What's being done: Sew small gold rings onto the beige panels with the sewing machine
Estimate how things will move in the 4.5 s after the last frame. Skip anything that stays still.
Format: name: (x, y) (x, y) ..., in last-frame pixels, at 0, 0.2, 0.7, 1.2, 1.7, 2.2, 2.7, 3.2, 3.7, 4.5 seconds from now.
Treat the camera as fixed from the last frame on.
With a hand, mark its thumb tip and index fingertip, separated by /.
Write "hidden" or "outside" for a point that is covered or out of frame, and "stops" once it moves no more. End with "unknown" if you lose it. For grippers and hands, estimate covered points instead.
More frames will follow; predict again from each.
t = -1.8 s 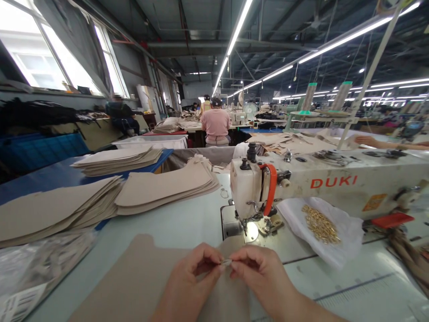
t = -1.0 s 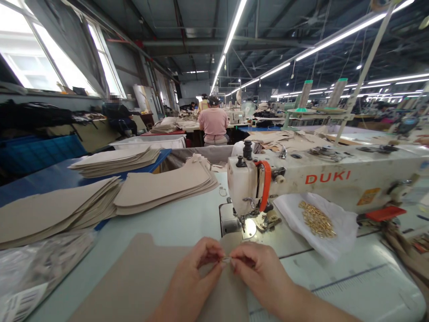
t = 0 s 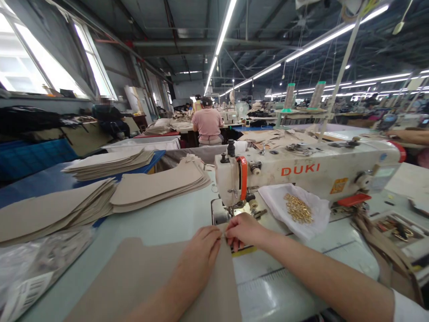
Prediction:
beige fabric panel: (158, 288) (161, 285) (160, 285) (163, 282) (165, 274) (167, 270) (168, 270) (166, 272) (166, 270) (168, 268)
left hand: (216, 241)/(223, 239) (221, 237)/(226, 244) (221, 237)/(226, 245) (220, 237)/(226, 243) (223, 237)/(225, 247) (224, 234)/(227, 243) (227, 233)/(227, 244) (227, 233)/(227, 244) (229, 235)/(228, 243) (227, 234)/(232, 240)

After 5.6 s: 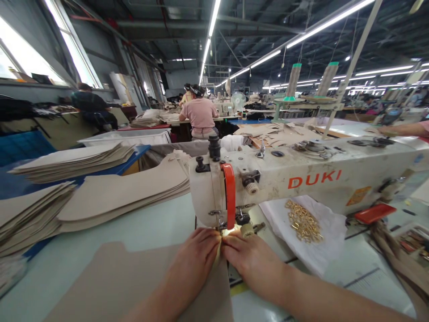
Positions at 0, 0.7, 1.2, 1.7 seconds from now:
beige fabric panel: (144, 290) (141, 298) (148, 272) (153, 271)
left hand: (219, 241)/(225, 245) (214, 255)/(222, 242) (215, 254)/(221, 240) (219, 249)/(222, 237)
right hand: (226, 259)/(222, 256) (226, 275)/(224, 271) (223, 268)/(229, 269) (223, 264)/(229, 265)

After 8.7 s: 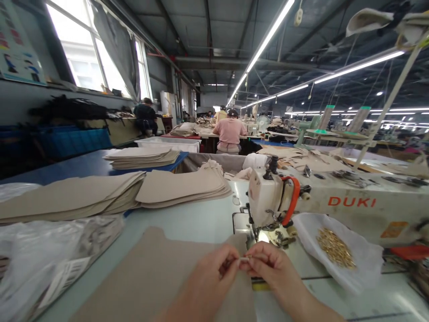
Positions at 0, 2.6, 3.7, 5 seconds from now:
small gold ring with fabric loop: (245, 259) (240, 271) (246, 266) (245, 267)
left hand: (236, 265)/(238, 273) (238, 279)/(233, 277) (247, 271)/(242, 269) (242, 269)/(244, 277)
right hand: (247, 259)/(245, 263) (238, 284)/(246, 271) (251, 272)/(251, 277) (251, 270)/(247, 278)

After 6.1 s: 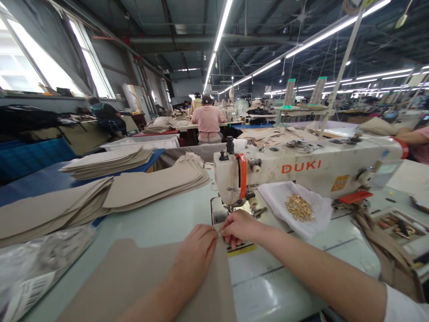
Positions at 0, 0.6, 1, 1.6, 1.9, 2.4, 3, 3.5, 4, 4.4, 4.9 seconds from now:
beige fabric panel: (153, 286) (164, 274) (165, 267) (169, 258) (172, 256) (169, 257) (171, 253) (190, 229) (192, 229) (188, 239) (190, 239)
left hand: (214, 239)/(220, 242) (217, 236)/(221, 244) (217, 236)/(220, 244) (220, 234)/(223, 241) (222, 233)/(225, 240) (222, 234)/(225, 241) (223, 232)/(229, 236) (231, 220)/(235, 223) (230, 218)/(234, 220) (229, 220)/(235, 220) (226, 227)/(233, 219)
right hand: (221, 236)/(223, 238) (235, 243)/(232, 249) (228, 267)/(230, 268) (226, 268)/(227, 270) (226, 268)/(227, 270) (227, 262)/(225, 258) (228, 253)/(228, 249) (237, 236)/(235, 234) (236, 231)/(234, 233) (236, 239)/(234, 236) (237, 242)/(237, 241)

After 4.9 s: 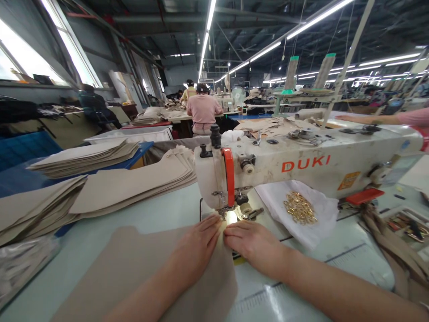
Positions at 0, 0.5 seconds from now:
beige fabric panel: (153, 273) (158, 261)

